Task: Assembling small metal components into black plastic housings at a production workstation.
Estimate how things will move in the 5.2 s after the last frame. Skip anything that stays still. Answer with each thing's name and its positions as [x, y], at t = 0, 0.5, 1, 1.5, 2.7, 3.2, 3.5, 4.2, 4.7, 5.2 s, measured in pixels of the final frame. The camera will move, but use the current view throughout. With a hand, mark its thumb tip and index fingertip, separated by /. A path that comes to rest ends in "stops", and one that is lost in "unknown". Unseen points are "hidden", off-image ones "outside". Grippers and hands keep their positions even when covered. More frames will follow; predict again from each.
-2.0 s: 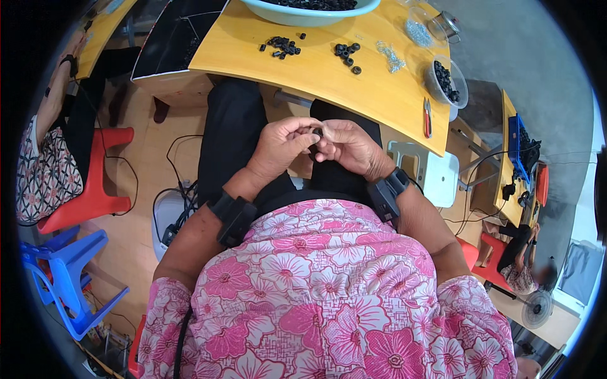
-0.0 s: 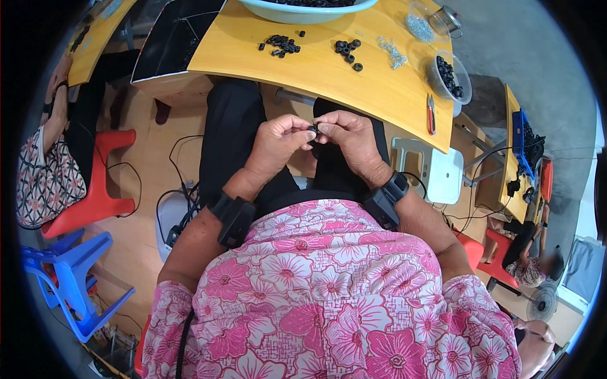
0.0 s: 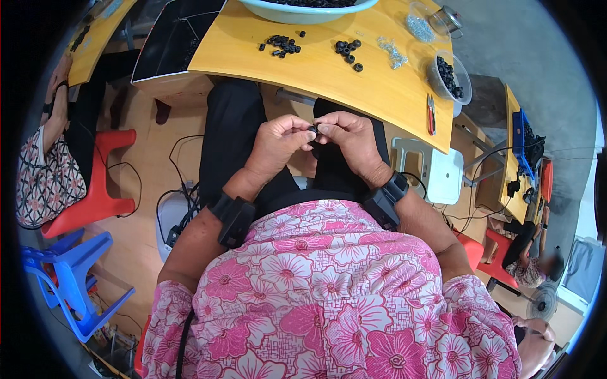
black plastic housing assembly: [313, 130] [313, 128] [314, 133] [316, 134] [316, 132] [320, 130] [320, 130] [317, 131] [317, 139] [316, 143]
left hand: [309, 134]/[311, 131] [309, 132]/[311, 129] [311, 138]/[313, 131] [312, 140]/[314, 131] [320, 145]/[323, 121] [316, 138]/[320, 126] [316, 136]/[319, 126] [313, 138]/[315, 130] [311, 144]/[316, 137] [308, 147]/[315, 139]
right hand: [323, 126]/[316, 124] [323, 125]/[315, 123] [325, 128]/[317, 127] [326, 129]/[315, 138] [321, 139]/[317, 131] [332, 124]/[318, 133] [333, 122]/[320, 134] [326, 125]/[319, 136] [326, 132]/[318, 144] [324, 138]/[315, 145]

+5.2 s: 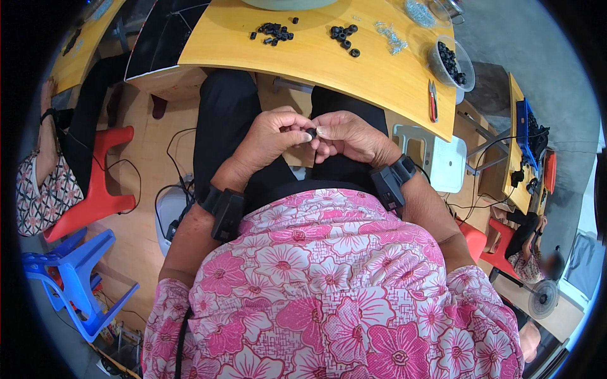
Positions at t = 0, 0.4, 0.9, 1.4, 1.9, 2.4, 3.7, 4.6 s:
black plastic housing assembly: [311, 133] [311, 126] [311, 124] [311, 121] [311, 121] [311, 117] hidden hidden
black plastic ring housing: [355, 52] [355, 52] [355, 52] [355, 52] [355, 52] [355, 52] [355, 54] [308, 109]
left hand: [304, 137]/[310, 129] [309, 132]/[315, 112] [317, 133]/[320, 113] [315, 132]/[319, 111] [316, 129]/[320, 112] [316, 121]/[321, 108] [306, 120]/[312, 106] [301, 115]/[308, 110]
right hand: [320, 128]/[311, 135] [317, 125]/[310, 132] [314, 131]/[311, 127] [313, 129]/[312, 125] [315, 127]/[311, 124] [314, 122]/[308, 120] [353, 63]/[359, 52] [310, 114]/[303, 110]

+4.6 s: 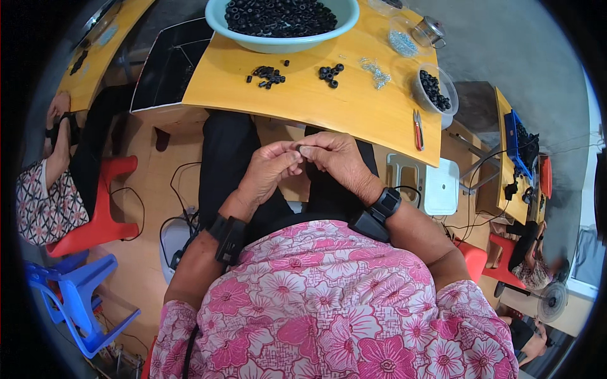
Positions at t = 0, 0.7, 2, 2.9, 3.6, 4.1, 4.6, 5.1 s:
right hand: [303, 153]/[296, 149] [299, 157]/[293, 142] [376, 100]/[381, 97] [380, 101]/[382, 97] [381, 100]/[383, 97] [381, 101]/[381, 98] [380, 98]/[382, 97] [377, 95]/[379, 93]

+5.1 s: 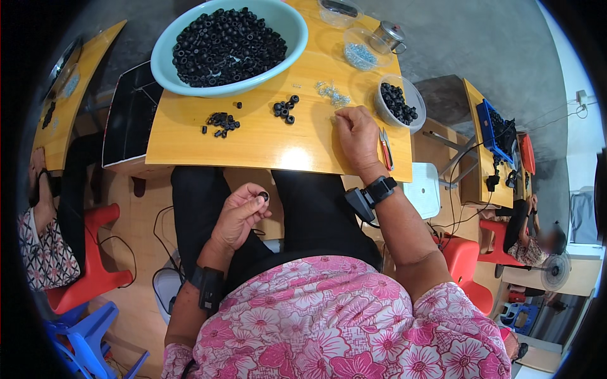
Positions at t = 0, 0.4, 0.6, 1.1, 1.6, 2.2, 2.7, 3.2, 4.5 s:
small silver metal component: [336, 115] [320, 130] [278, 181] [273, 188] [267, 194] [266, 189] stops
right hand: [339, 119]/[341, 116] [328, 133]/[327, 128] [295, 175]/[291, 172] [280, 193]/[274, 188] [273, 190]/[270, 188] [274, 188]/[269, 187] [273, 193]/[263, 189] [295, 128]/[295, 118] [285, 118]/[284, 110]

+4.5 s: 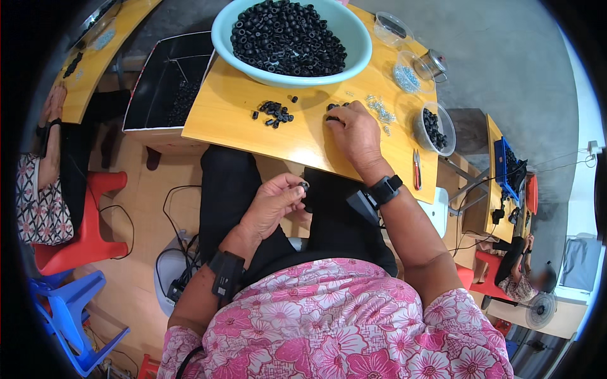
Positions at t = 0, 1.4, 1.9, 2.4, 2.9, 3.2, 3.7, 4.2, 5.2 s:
black plastic ring housing: [303, 187] [307, 201] stops
small silver metal component: [304, 186] [308, 200] [307, 198] hidden hidden hidden hidden hidden hidden
black plastic ring cap: [330, 118] [322, 203] [316, 200] [315, 203] [313, 203] stops
left hand: [299, 189]/[303, 187] [304, 205]/[307, 200] [303, 202]/[306, 199] [305, 204]/[306, 200] [305, 204]/[305, 201] [305, 204]/[305, 202] [307, 206]/[307, 205] [305, 205]/[305, 203] [302, 203]/[304, 200]
right hand: [333, 123]/[333, 115] [327, 199]/[316, 190] [323, 195]/[316, 189] [320, 197]/[314, 192] [319, 199]/[313, 194] [319, 200]/[314, 196] [317, 201]/[312, 199] [318, 196]/[308, 193] [318, 196]/[308, 191]

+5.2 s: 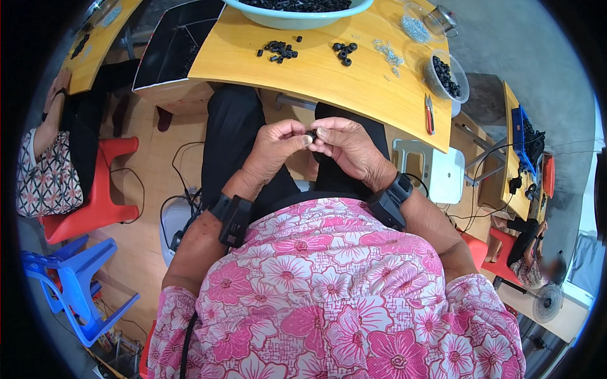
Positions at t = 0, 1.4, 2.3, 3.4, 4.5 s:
right hand: [324, 129]/[313, 125] [323, 131]/[313, 125] [324, 133]/[317, 131] [325, 133]/[316, 141] [325, 131]/[316, 137]

